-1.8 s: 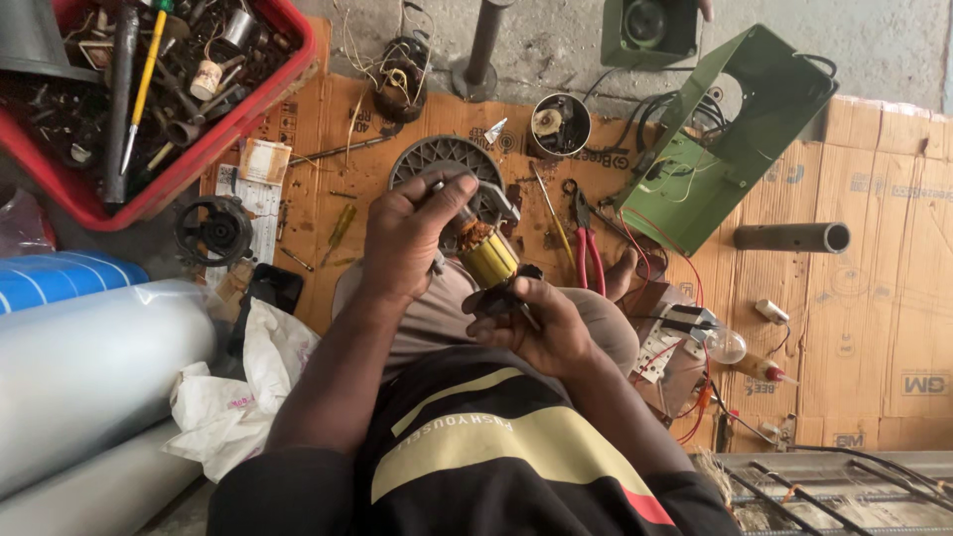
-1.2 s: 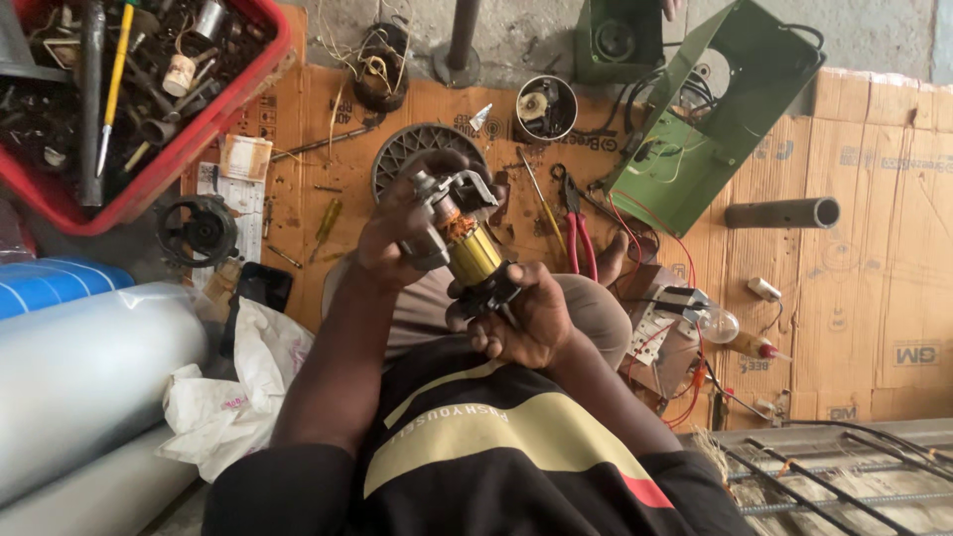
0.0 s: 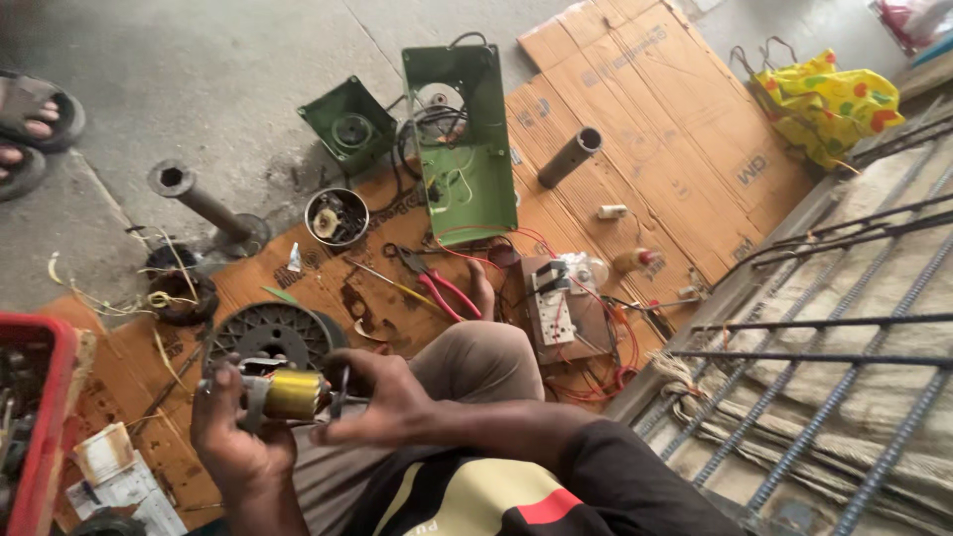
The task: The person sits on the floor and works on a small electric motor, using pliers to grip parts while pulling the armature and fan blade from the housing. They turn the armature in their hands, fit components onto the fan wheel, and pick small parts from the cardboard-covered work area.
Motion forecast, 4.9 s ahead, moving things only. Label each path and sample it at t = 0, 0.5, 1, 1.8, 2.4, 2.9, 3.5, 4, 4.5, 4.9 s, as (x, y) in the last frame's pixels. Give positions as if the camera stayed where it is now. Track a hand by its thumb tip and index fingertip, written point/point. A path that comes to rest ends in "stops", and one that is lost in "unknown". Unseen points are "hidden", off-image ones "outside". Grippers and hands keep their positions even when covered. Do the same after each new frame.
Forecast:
motor armature with black fan: (295, 395) (296, 401) (329, 420) (326, 381) (310, 386) (391, 420) (328, 392) (320, 382) (316, 360) (318, 359)
gray metal motor end bracket: (241, 390) (231, 394) (240, 428) (259, 372) (229, 365) (142, 416) (237, 377) (267, 361) (264, 348) (263, 347)
left hand: (221, 374)/(227, 359) (239, 389)/(223, 362) (286, 459)/(231, 381) (317, 346)/(254, 336) (276, 365)/(235, 339) (32, 468)/(105, 408) (171, 375)/(225, 338) (224, 350)/(248, 332) (233, 330)/(241, 323) (242, 335)/(236, 322)
right hand: (329, 415)/(328, 367) (319, 463)/(318, 362) (369, 420)/(324, 418) (355, 437)/(333, 377) (330, 420)/(322, 372) (448, 457)/(404, 408) (343, 418)/(359, 401) (326, 404)/(349, 396) (342, 396)/(347, 325) (353, 353)/(336, 367)

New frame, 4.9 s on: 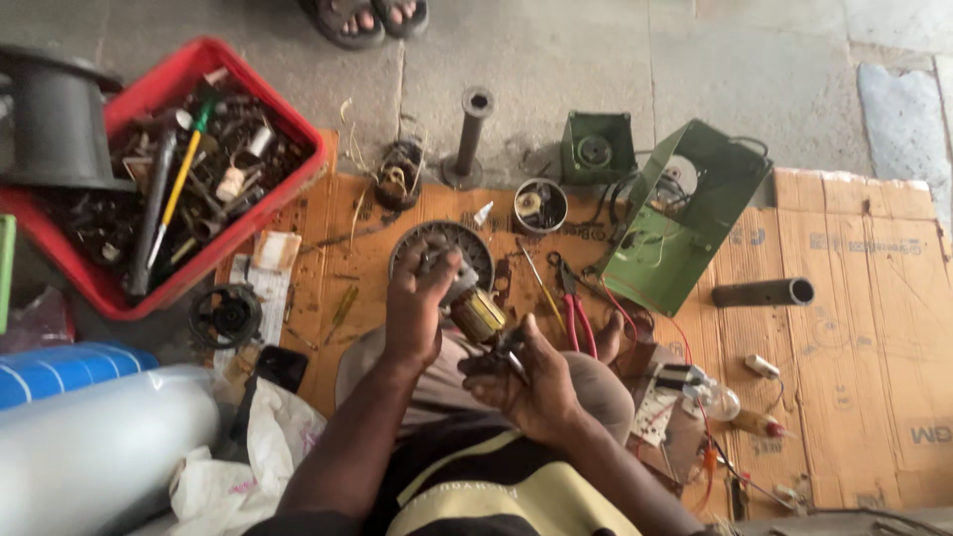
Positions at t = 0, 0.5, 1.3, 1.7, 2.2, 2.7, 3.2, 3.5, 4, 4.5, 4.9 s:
motor armature with black fan: (478, 316) (475, 312) (474, 293) (472, 284) (476, 285) (485, 288) (522, 259) (472, 281) (461, 296) (468, 303) (457, 291)
gray metal motor end bracket: (450, 277) (448, 261) (442, 258) (447, 250) (450, 244) (456, 246) (492, 225) (429, 266) (437, 268) (446, 265) (437, 248)
left hand: (448, 259)/(444, 246) (449, 265)/(440, 232) (457, 248)/(446, 228) (459, 231)/(450, 223) (466, 231)/(451, 214) (476, 245)/(458, 224) (85, 310)/(159, 273) (417, 235)/(438, 235) (437, 241)/(439, 245) (432, 229)/(447, 240) (420, 219)/(427, 222)
right hand: (513, 332)/(477, 331) (537, 305)/(461, 331) (486, 344)/(523, 273) (508, 314)/(503, 275) (516, 296)/(476, 301) (512, 317)/(487, 289) (520, 304)/(545, 267) (478, 330)/(503, 276) (461, 338)/(486, 291) (508, 304)/(458, 319) (462, 332)/(479, 299)

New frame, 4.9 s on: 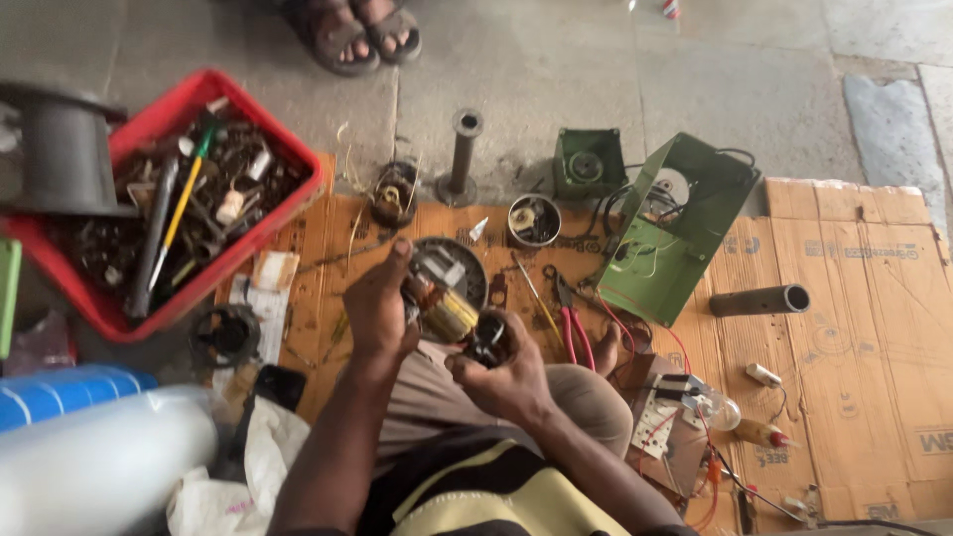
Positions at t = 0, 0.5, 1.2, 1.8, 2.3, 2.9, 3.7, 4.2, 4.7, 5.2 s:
motor armature with black fan: (451, 316) (513, 312) (535, 297) (530, 290) (559, 276) (543, 261) stops
gray metal motor end bracket: (430, 274) (422, 269) (437, 277) (437, 292) (437, 291) (435, 292) (427, 273) (446, 289) stops
reddish-brown brush holder plate: (499, 291) (499, 291) (499, 291) (499, 291) (499, 291) (499, 291) (540, 305) (539, 317) (511, 321) (506, 335)
left hand: (412, 247)/(420, 249) (378, 205)/(400, 213) (454, 289)/(433, 253) (443, 319)/(421, 263) (436, 313)/(414, 263) (431, 317)/(410, 267) (417, 285)/(414, 269) (402, 285)/(412, 311) (501, 317)/(489, 297) (473, 328)/(470, 322)
right hand: (457, 357)/(473, 323) (531, 366)/(537, 344) (549, 294)/(523, 313) (541, 293)/(521, 304) (574, 267)/(540, 288) (536, 304)/(530, 305) (550, 319)/(554, 322) (558, 340)/(557, 330) (527, 355)/(529, 340) (524, 362)/(526, 352)

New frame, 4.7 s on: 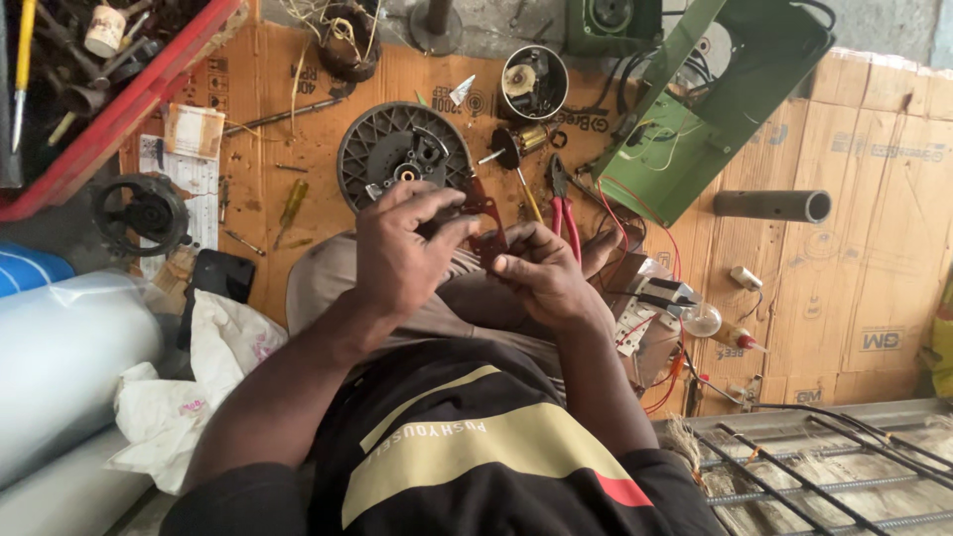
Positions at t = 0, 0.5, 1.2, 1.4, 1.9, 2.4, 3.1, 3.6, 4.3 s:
reddish-brown brush holder plate: (484, 223) (476, 238) (478, 239) (482, 235) (435, 244) (439, 268) (451, 243) (426, 170) (413, 173)
left hand: (471, 223)/(458, 196) (437, 231)/(434, 224) (412, 211)/(408, 193) (418, 234)/(401, 195) (417, 240)/(444, 225) (420, 254)/(450, 248) (401, 238)/(411, 236) (373, 214)/(372, 195) (374, 201)/(373, 187)
right hand: (498, 261)/(503, 243) (495, 267)/(499, 255) (497, 272)/(503, 260) (497, 274)/(506, 260) (499, 267)/(500, 234) (485, 265)/(475, 226) (495, 227)/(488, 211) (469, 155)/(463, 142) (442, 154)/(437, 140)

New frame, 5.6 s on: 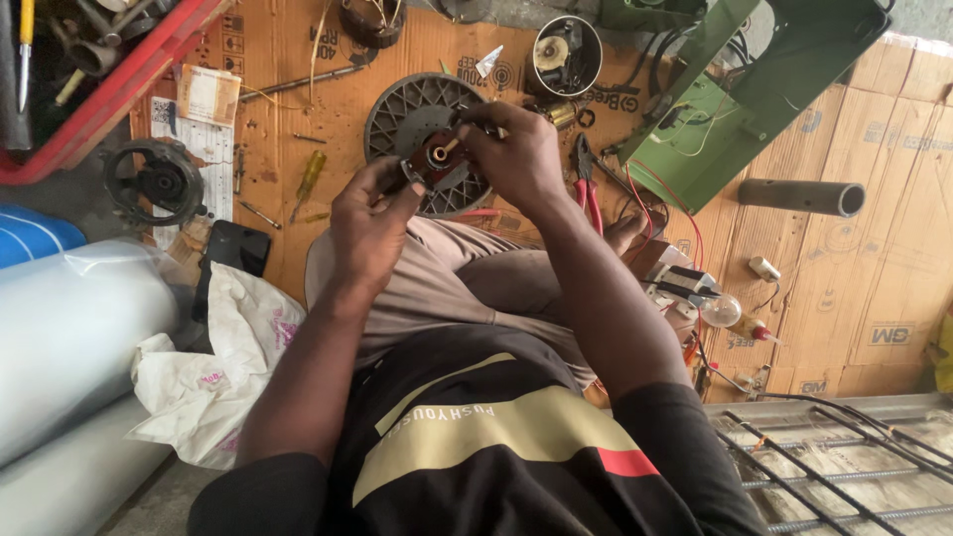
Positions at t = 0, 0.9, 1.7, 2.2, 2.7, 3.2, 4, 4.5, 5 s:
gray metal motor end bracket: (438, 155) (450, 160) (468, 171) (509, 172) (520, 182) (531, 220) (512, 194) (508, 187) (487, 162)
reddish-brown brush holder plate: (442, 153) (459, 163) (481, 187) (521, 196) (533, 206) (544, 206) (498, 219) (520, 206) (519, 185)
left hand: (418, 186)/(403, 156) (454, 177)/(432, 140) (466, 200)/(444, 155) (492, 211)/(477, 157) (511, 221)/(506, 176) (506, 255)/(523, 211) (520, 176)/(517, 166) (525, 205)/(515, 175) (491, 188)/(484, 152)
right hand: (466, 132)/(467, 117) (490, 164)/(486, 147) (498, 175)/(511, 150) (540, 188)/(539, 150) (546, 209)/(530, 177) (549, 235)/(542, 179) (544, 190)/(512, 171) (541, 194)/(517, 167) (539, 182)/(533, 168)

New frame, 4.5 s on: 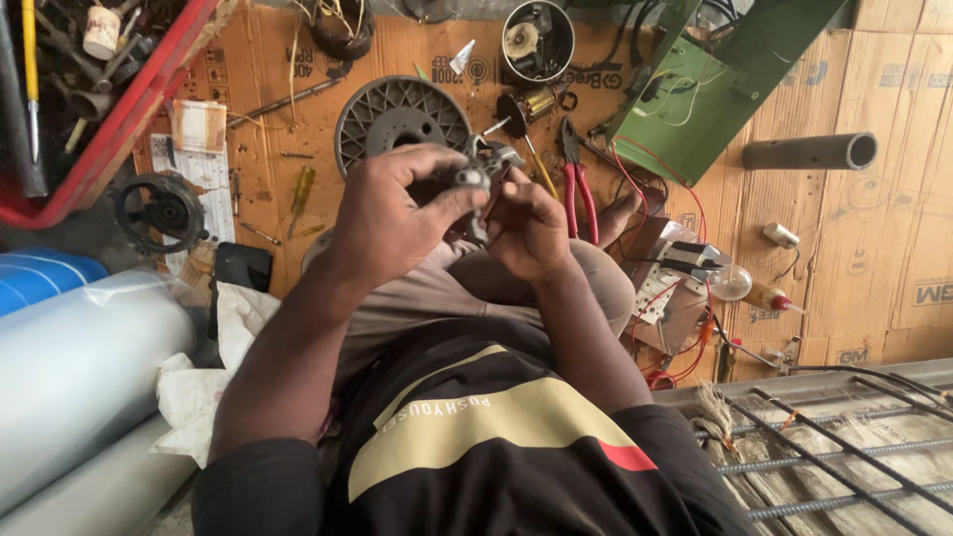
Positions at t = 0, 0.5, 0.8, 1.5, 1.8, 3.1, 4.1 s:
gray metal motor end bracket: (475, 182) (448, 159) (442, 157) (458, 166) (459, 164) (449, 154) (442, 171)
reddish-brown brush holder plate: (493, 199) (490, 178) (495, 175) (492, 174) (494, 173) (503, 178) (458, 198)
left hand: (482, 198)/(470, 169) (452, 185)/(442, 149) (444, 184)/(440, 154) (456, 179)/(459, 155) (459, 178)/(459, 155) (449, 164)/(446, 136) (430, 183)/(446, 158)
right hand: (512, 185)/(486, 161) (508, 173)/(502, 160) (528, 173)/(532, 153) (516, 170)/(509, 157) (510, 168)/(505, 160) (538, 156)/(516, 163) (474, 163)/(460, 160)

